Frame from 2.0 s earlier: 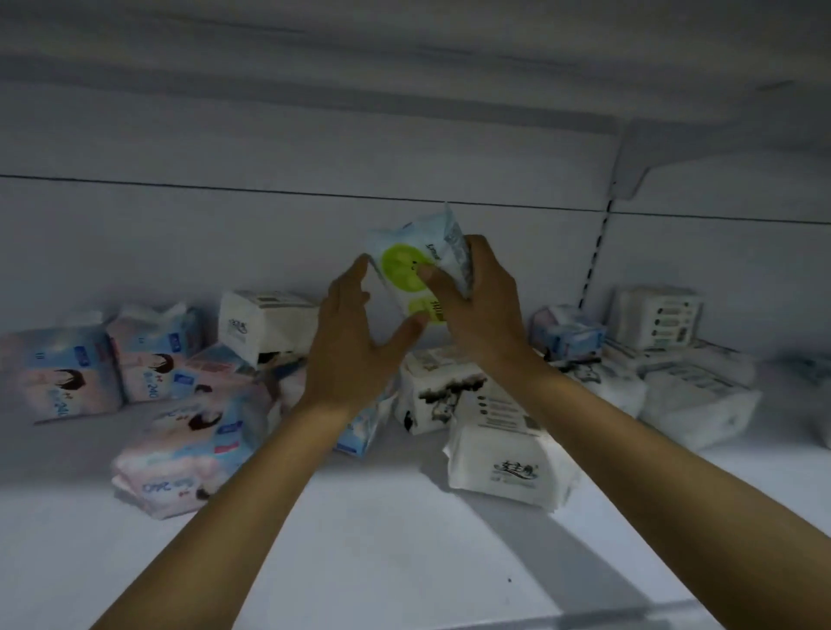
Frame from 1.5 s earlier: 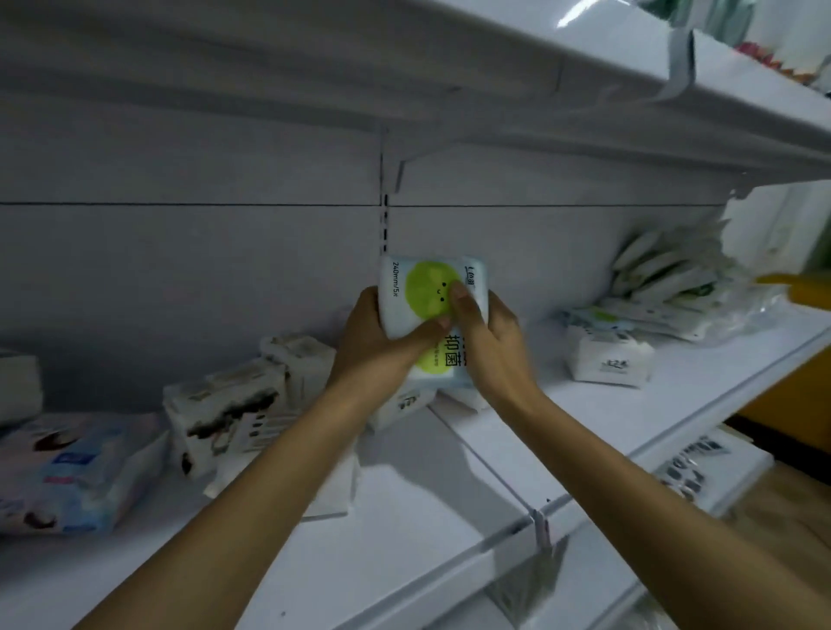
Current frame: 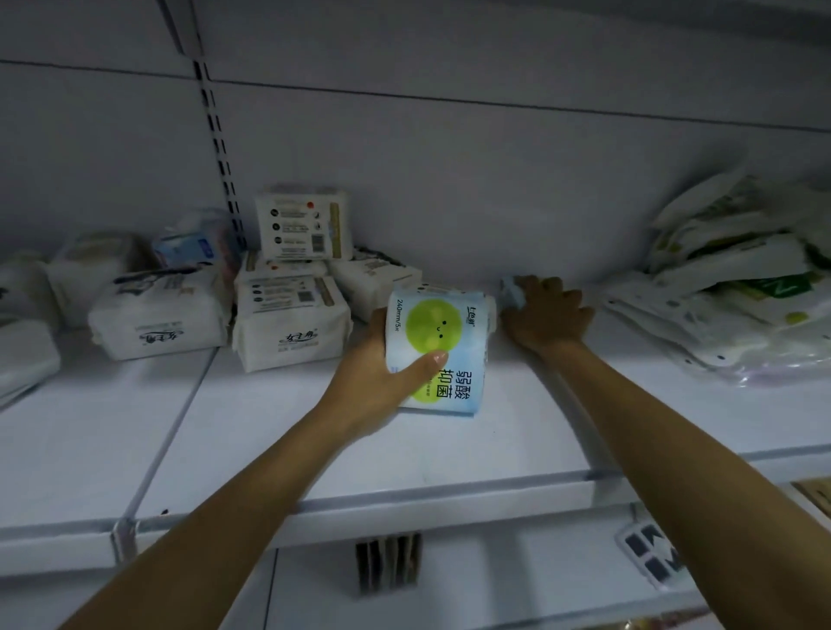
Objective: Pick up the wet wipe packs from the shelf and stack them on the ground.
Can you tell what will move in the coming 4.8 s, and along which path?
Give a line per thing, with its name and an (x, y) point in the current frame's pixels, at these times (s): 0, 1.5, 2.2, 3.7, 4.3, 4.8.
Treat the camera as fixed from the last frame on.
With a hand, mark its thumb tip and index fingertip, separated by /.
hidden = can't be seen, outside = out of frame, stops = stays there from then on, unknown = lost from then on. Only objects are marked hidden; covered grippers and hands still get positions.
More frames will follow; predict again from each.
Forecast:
light blue wipe pack with green circles: (439, 351) hidden hidden outside hidden hidden
light blue wipe pack with green circles: (513, 294) hidden hidden outside hidden hidden

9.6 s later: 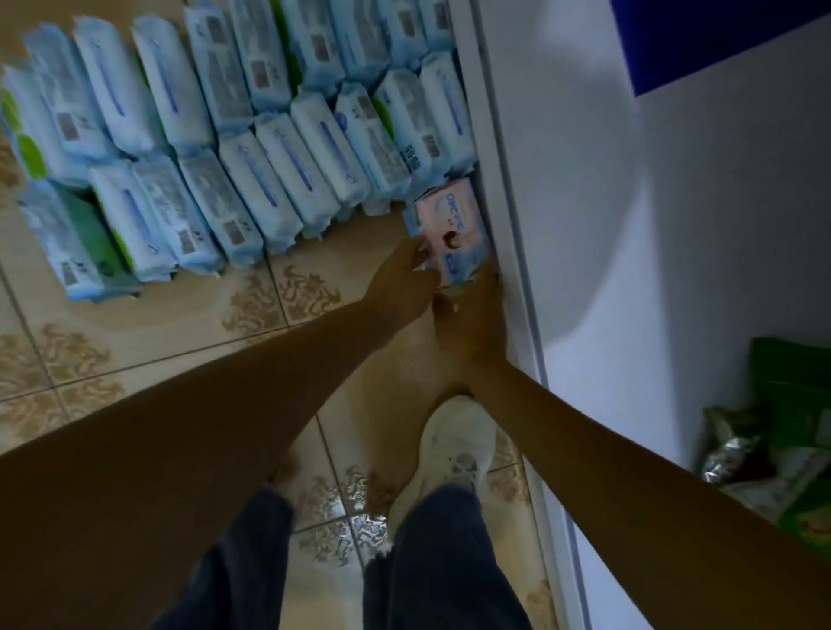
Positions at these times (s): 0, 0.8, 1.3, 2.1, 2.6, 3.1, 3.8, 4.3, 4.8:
pink and blue wipe pack: hidden hidden hidden hidden hidden hidden hidden (378, 348) (386, 271)

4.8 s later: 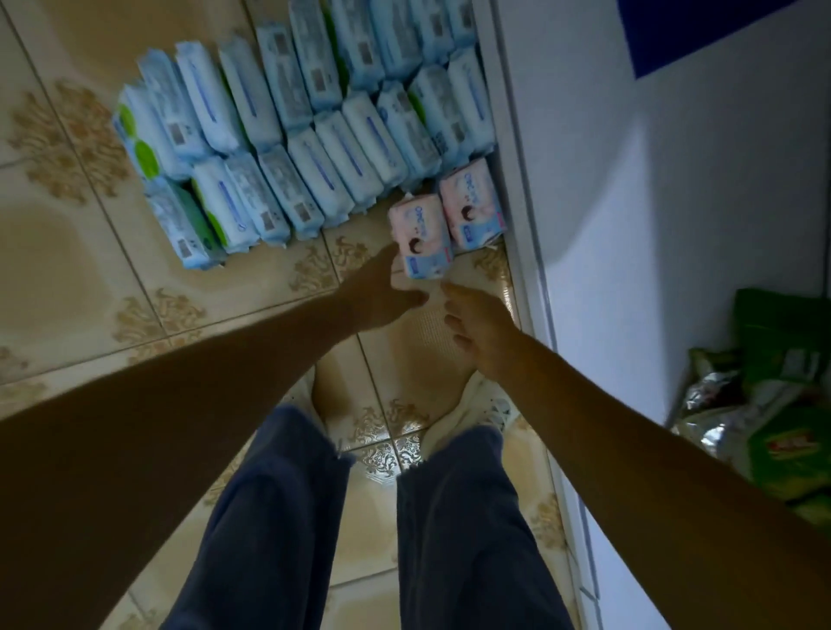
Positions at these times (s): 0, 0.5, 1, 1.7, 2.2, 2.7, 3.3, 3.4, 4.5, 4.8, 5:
right hand: (438, 283)/(436, 294) (635, 438)/outside unknown

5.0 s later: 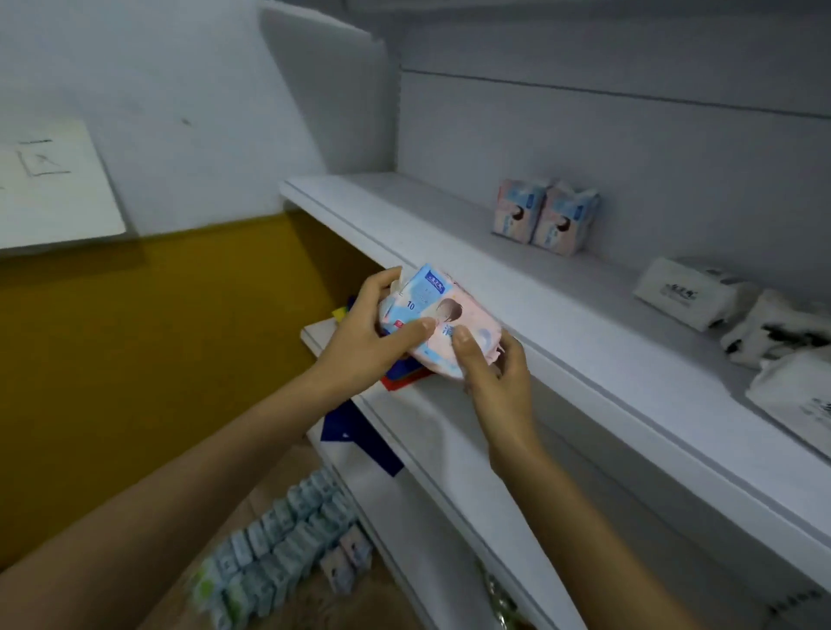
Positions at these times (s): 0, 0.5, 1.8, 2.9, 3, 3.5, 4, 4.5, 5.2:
pink and blue wipe pack: (441, 322) (320, 402) (311, 576) stops
pink and blue wipe pack: (566, 218) (566, 218) (566, 218) (566, 218) (566, 218) (566, 218) (566, 218) (566, 222) (522, 214)
left hand: (429, 322)/(409, 277) (311, 390)/(299, 390) (307, 580)/(298, 569) (288, 287)/(273, 236) (306, 258)/(294, 204) (461, 232)/(467, 168) (518, 248)/(519, 211) (520, 245)/(521, 206) (535, 244)/(519, 196)
right hand: (457, 332)/(473, 319) (329, 408)/(327, 417) (325, 598)/(330, 600) (293, 286)/(296, 247) (317, 257)/(326, 217) (481, 237)/(511, 195) (564, 226)/(601, 186) (560, 243)/(592, 202) (510, 186)/(535, 200)

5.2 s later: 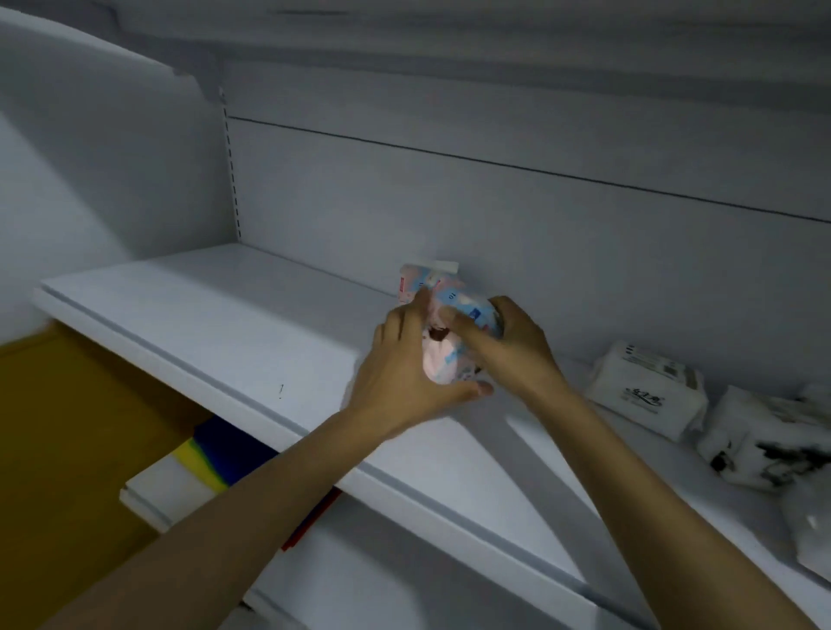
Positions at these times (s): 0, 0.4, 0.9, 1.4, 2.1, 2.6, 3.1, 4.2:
pink and blue wipe pack: (457, 336) (144, 504) outside outside outside outside hidden hidden
pink and blue wipe pack: (426, 281) (426, 281) (426, 281) (426, 281) (426, 281) (426, 281) (426, 281) (400, 317)
left hand: (487, 381)/(438, 303) (191, 530)/(195, 407) outside outside outside outside (220, 461)/(201, 379) (383, 376)/(330, 310)
right hand: (441, 308)/(466, 313) (109, 492)/(154, 377) outside outside outside outside (220, 466)/(233, 400) (396, 318)/(409, 283)

